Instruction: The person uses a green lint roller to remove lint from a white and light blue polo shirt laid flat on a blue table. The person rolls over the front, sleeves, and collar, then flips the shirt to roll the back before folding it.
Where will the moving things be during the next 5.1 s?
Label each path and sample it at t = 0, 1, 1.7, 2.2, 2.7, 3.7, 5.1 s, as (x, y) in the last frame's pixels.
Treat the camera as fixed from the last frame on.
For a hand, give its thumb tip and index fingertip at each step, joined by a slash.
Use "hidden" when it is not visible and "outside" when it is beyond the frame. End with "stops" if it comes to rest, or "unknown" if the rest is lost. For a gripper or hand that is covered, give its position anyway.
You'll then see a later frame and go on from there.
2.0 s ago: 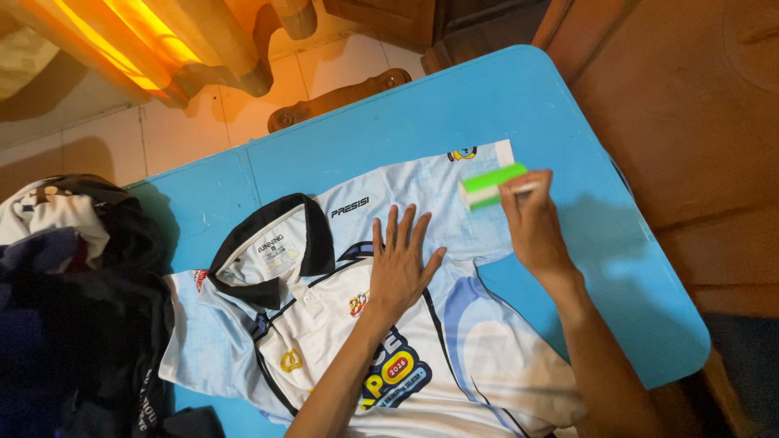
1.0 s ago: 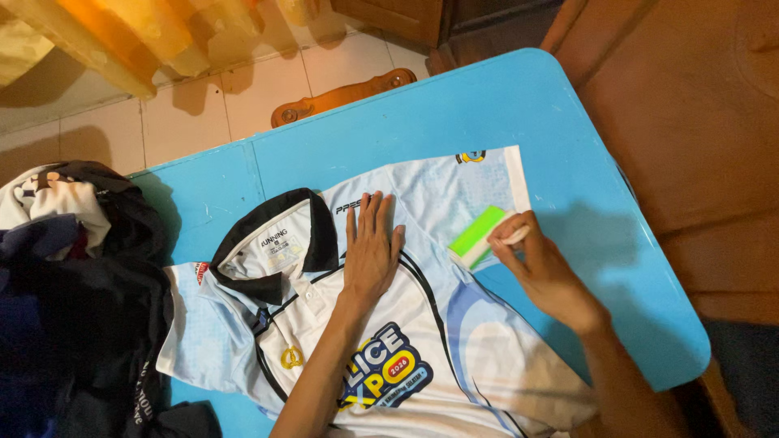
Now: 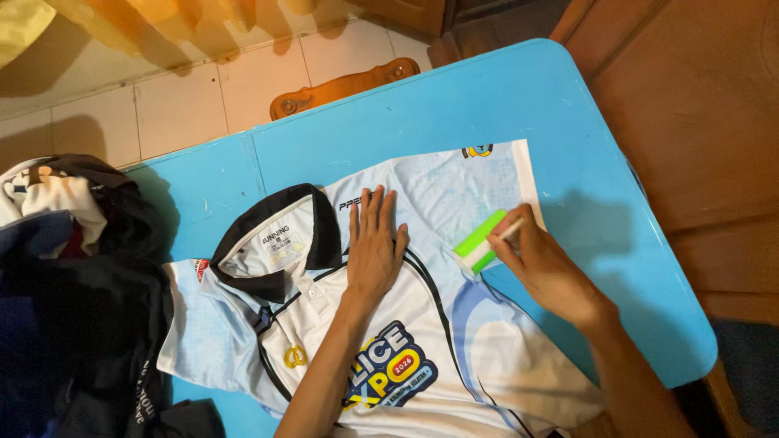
green lint roller: (484, 240) (476, 257) (467, 212) (477, 204) (506, 257) (498, 126) (521, 102)
left hand: (404, 227)/(389, 192) (407, 234)/(397, 199) (412, 238)/(398, 202) (416, 235)/(404, 199) (415, 234)/(401, 196) (467, 176)/(458, 123) (451, 222)/(437, 167)
right hand: (496, 239)/(509, 229) (482, 264)/(499, 252) (471, 221)/(487, 213) (480, 211)/(497, 204) (518, 268)/(533, 257) (549, 103)/(546, 89) (538, 129)/(550, 114)

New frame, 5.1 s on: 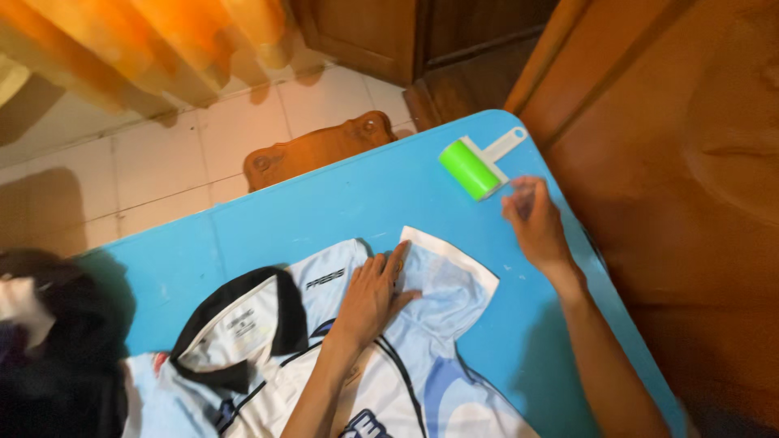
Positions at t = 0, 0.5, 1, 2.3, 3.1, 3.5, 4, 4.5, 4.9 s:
white and light blue polo shirt: (347, 359) (339, 379) (326, 378) (379, 318) (379, 330) (379, 315) (386, 315) (370, 319) (368, 388)
left hand: (418, 298)/(403, 243) (335, 333)/(330, 308) (251, 322)/(263, 295) (218, 396)/(182, 371) (217, 370)/(212, 380) (122, 403)/(134, 397) outside outside/(242, 433) outside
right hand: (504, 201)/(515, 185) (439, 392)/(446, 348) outside/(380, 415) (491, 335)/(514, 305) (502, 311)/(500, 301) (579, 300)/(613, 291) (543, 314)/(592, 283) (552, 312)/(557, 303) (578, 351)/(562, 333)

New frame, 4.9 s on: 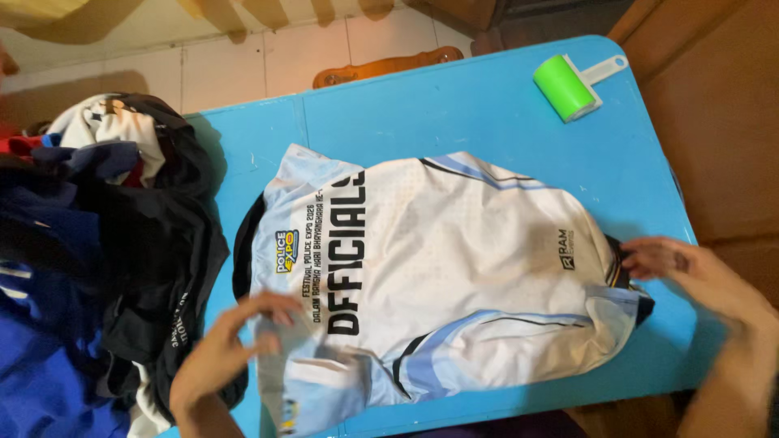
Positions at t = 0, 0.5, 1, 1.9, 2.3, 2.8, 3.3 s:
white and light blue polo shirt: (426, 282) (427, 289) (431, 296) (423, 315) (430, 312) (427, 299) (427, 302)
left hand: (287, 342)/(296, 309) (305, 173)/(296, 148) (323, 219)/(297, 180) (298, 259)/(301, 262) (305, 242)/(300, 232) (290, 255)/(294, 245) (347, 264)/(317, 229)
right hand: (646, 262)/(627, 250) (522, 184)/(524, 164) (494, 218)/(502, 185) (517, 248)/(514, 237) (515, 251)/(519, 236) (552, 198)/(562, 198) (529, 228)/(515, 204)

